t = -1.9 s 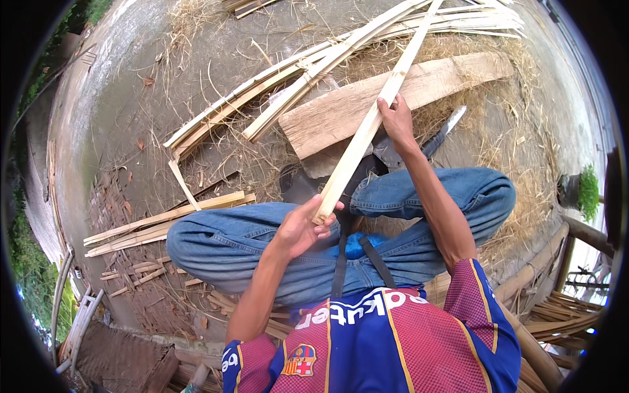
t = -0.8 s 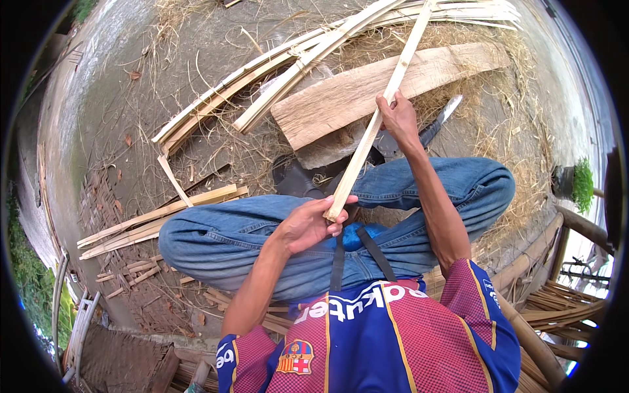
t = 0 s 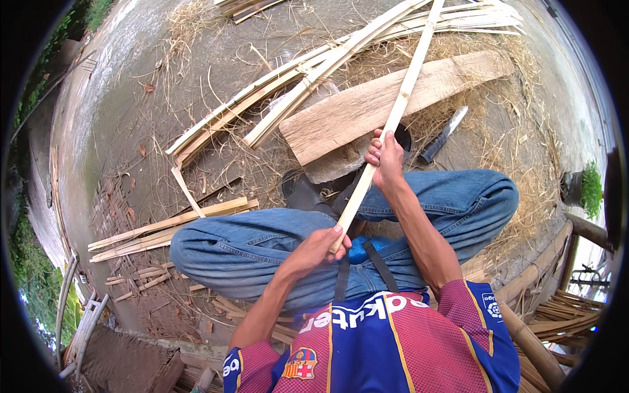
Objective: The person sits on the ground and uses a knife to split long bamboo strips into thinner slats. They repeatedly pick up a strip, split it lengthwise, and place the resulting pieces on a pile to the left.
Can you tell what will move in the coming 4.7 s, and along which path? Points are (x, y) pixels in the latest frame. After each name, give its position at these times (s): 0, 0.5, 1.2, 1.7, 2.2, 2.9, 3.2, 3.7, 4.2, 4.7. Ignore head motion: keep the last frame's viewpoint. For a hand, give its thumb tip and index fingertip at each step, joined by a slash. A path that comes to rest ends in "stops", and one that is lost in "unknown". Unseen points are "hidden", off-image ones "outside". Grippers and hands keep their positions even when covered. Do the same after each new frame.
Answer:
bundle of long bamboo slats: (395, 116) (396, 114) (404, 113) (402, 115) (400, 112) (402, 113) (398, 105) (389, 114) (382, 118) (381, 120)
thin bamboo tying fibre: hidden hidden hidden hidden (226, 151) (309, 135) (410, 140) (370, 199) (327, 192) (325, 191)
left hand: (341, 225)/(349, 244) (364, 195)/(366, 215) (383, 221)/(381, 207) (385, 220)/(381, 205) (380, 211)/(384, 200) (375, 194)/(380, 205) (360, 191)/(368, 202) (353, 202)/(355, 185) (344, 209)/(342, 192) (355, 197)/(355, 198)
right hand: (390, 131)/(376, 132) (394, 151)/(384, 148) (268, 184)/(269, 185) (246, 166)/(246, 161) (237, 160)/(239, 159) (330, 141)/(330, 143) (413, 157)/(413, 157) (380, 203)/(387, 202) (350, 191)/(339, 187) (346, 190)/(348, 186)

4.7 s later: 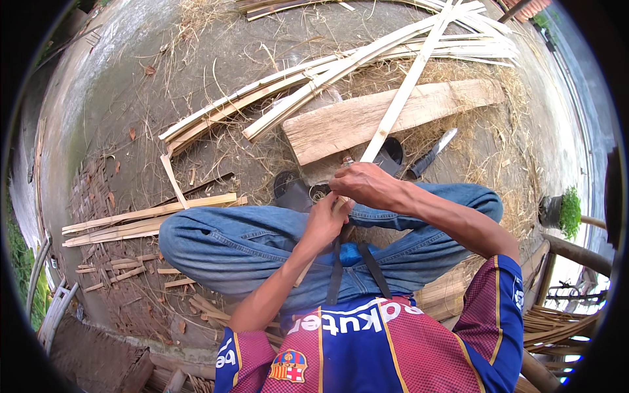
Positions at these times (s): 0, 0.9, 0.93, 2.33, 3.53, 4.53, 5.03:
bundle of long bamboo slats: (382, 131) (377, 135) (377, 135) (379, 131) (391, 131) (395, 127) (403, 124)
thin bamboo tying fibre: (322, 193) (339, 200) (340, 200) (345, 196) (354, 189) (349, 202) (350, 202)
left hand: (351, 201)/(349, 202) (344, 203)/(343, 205) (344, 203)/(343, 204) (346, 216)/(345, 201) (354, 198)/(350, 189) (347, 187)/(346, 185) (362, 193)/(355, 190)
right hand: (343, 193)/(346, 189) (355, 189)/(360, 187) (354, 194)/(360, 192) (361, 210)/(359, 205) (358, 190)/(360, 190) (393, 117)/(403, 116) (403, 110)/(410, 107)

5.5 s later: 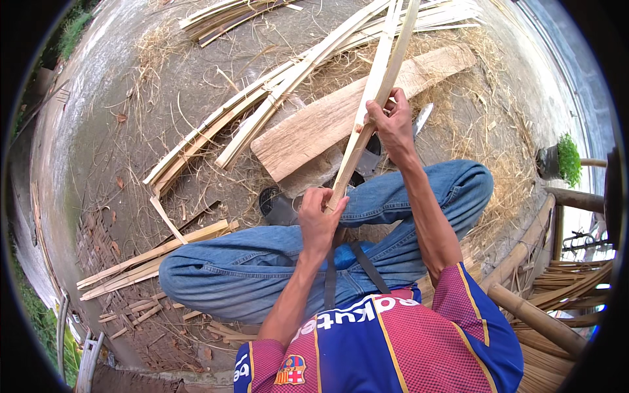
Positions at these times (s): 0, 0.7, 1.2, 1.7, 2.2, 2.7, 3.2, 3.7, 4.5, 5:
bundle of long bamboo slats: (368, 118) (362, 126) (361, 128) (361, 119) (362, 118) (368, 90) (344, 60) (309, 61) (301, 78) (301, 78)
thin bamboo tying fibre: (331, 207) (335, 209) (333, 204) (332, 209) (330, 215) (315, 192) (299, 118) (267, 106) hidden hidden
left hand: (346, 200)/(333, 195) (342, 206)/(334, 193) (339, 200)/(333, 194) (345, 200)/(333, 195) (337, 245)/(311, 214) (299, 244)/(290, 238) (278, 169)/(262, 180) (246, 142)/(234, 147) (142, 247)/(142, 245) (208, 254)/(201, 259)
right hand: (368, 103)/(378, 96) (367, 130)/(374, 132) (348, 217)/(344, 212) (360, 146)/(350, 148) (355, 141)/(346, 142) (367, 101)/(354, 100) (340, 62)/(328, 64) (341, 112)/(334, 115) (348, 133)/(344, 137) (349, 131)/(347, 137)

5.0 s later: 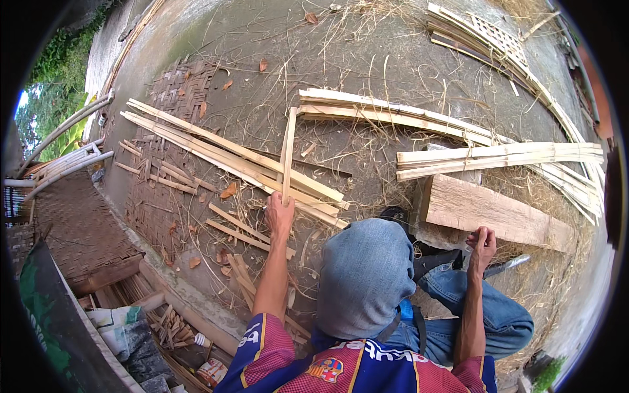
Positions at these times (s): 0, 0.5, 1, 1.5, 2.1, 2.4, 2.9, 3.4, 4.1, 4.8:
bundle of long bamboo slats: (231, 155) (231, 155) (237, 160) (240, 154) (280, 100) (269, 75) (356, 182) (349, 181) (357, 181) (355, 174)
short bamboo offcut: (241, 225) (226, 214) (227, 226) stops
left hand: (290, 198)/(279, 196) (244, 231)/(233, 232) (271, 176)/(262, 189) (276, 158)/(276, 167) (289, 80)/(289, 89) (324, 48)/(324, 62) (414, 185)/(410, 188) (393, 192)/(413, 188) (385, 198)/(409, 195) (389, 198)/(397, 197)
right hand: (484, 228)/(478, 228) (482, 225)/(477, 225) (480, 226)/(475, 226) (480, 227)/(476, 227) (467, 160)/(477, 141) (450, 128)/(467, 115) (459, 243)/(472, 220) (448, 234)/(459, 219) (457, 223)/(467, 215) (447, 221)/(458, 217)

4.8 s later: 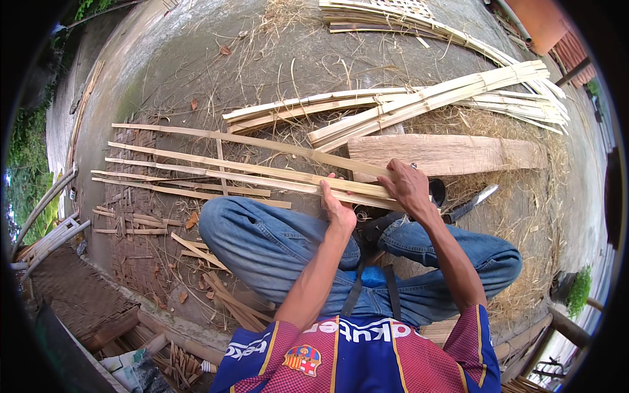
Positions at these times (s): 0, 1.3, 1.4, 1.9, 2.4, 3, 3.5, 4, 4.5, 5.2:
bundle of long bamboo slats: (275, 165) (287, 163) (287, 165) (294, 171) (292, 167) (304, 166) (308, 163) (313, 162) (309, 168) (294, 166)
left hand: (321, 179)/(330, 177) (302, 171)/(317, 172) (297, 169)/(312, 164) (309, 173)/(317, 171) (268, 185)/(289, 181) (319, 172)/(325, 172) (333, 176)/(339, 187) (283, 143)/(303, 143) (286, 149)/(304, 156) (304, 150)/(318, 167)
right hand: (380, 179)/(391, 172) (416, 193)/(430, 185) (429, 197)/(442, 189) (435, 206)/(445, 200) (432, 201)/(440, 199) (451, 176)/(439, 200) (434, 213)/(439, 195) (439, 221)/(441, 196) (443, 226)/(442, 207) (455, 208)/(457, 187)

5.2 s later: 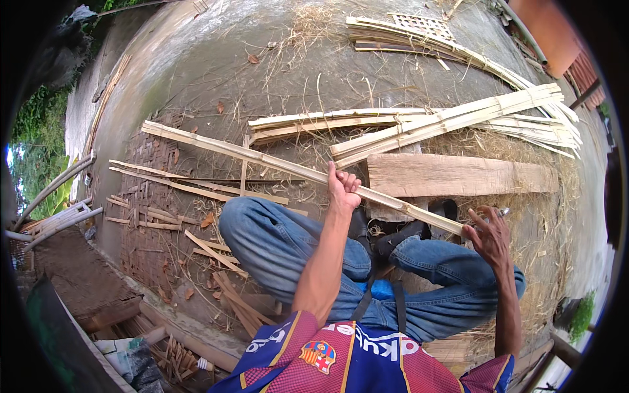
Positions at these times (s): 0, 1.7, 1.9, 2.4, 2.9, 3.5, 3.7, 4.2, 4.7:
bundle of long bamboo slats: (314, 175) (360, 170) (373, 165) (416, 155) (457, 181) (455, 167) (451, 166) (442, 182) (444, 179)
left hand: (326, 161)/(338, 178) (310, 142)/(320, 160) (310, 140)/(317, 159) (319, 148)/(334, 169) (293, 286)/(279, 236) (388, 223)/(375, 242) (414, 191)/(403, 206) (419, 164)/(416, 177) (374, 212)/(396, 236)
right hand: (466, 226)/(469, 205) (485, 209)/(492, 190) (477, 197)/(490, 173) (399, 156)/(382, 152) (482, 149)/(475, 149) (492, 145)/(482, 144) (433, 199)/(420, 193) (409, 202)/(402, 200) (438, 177)/(433, 174)

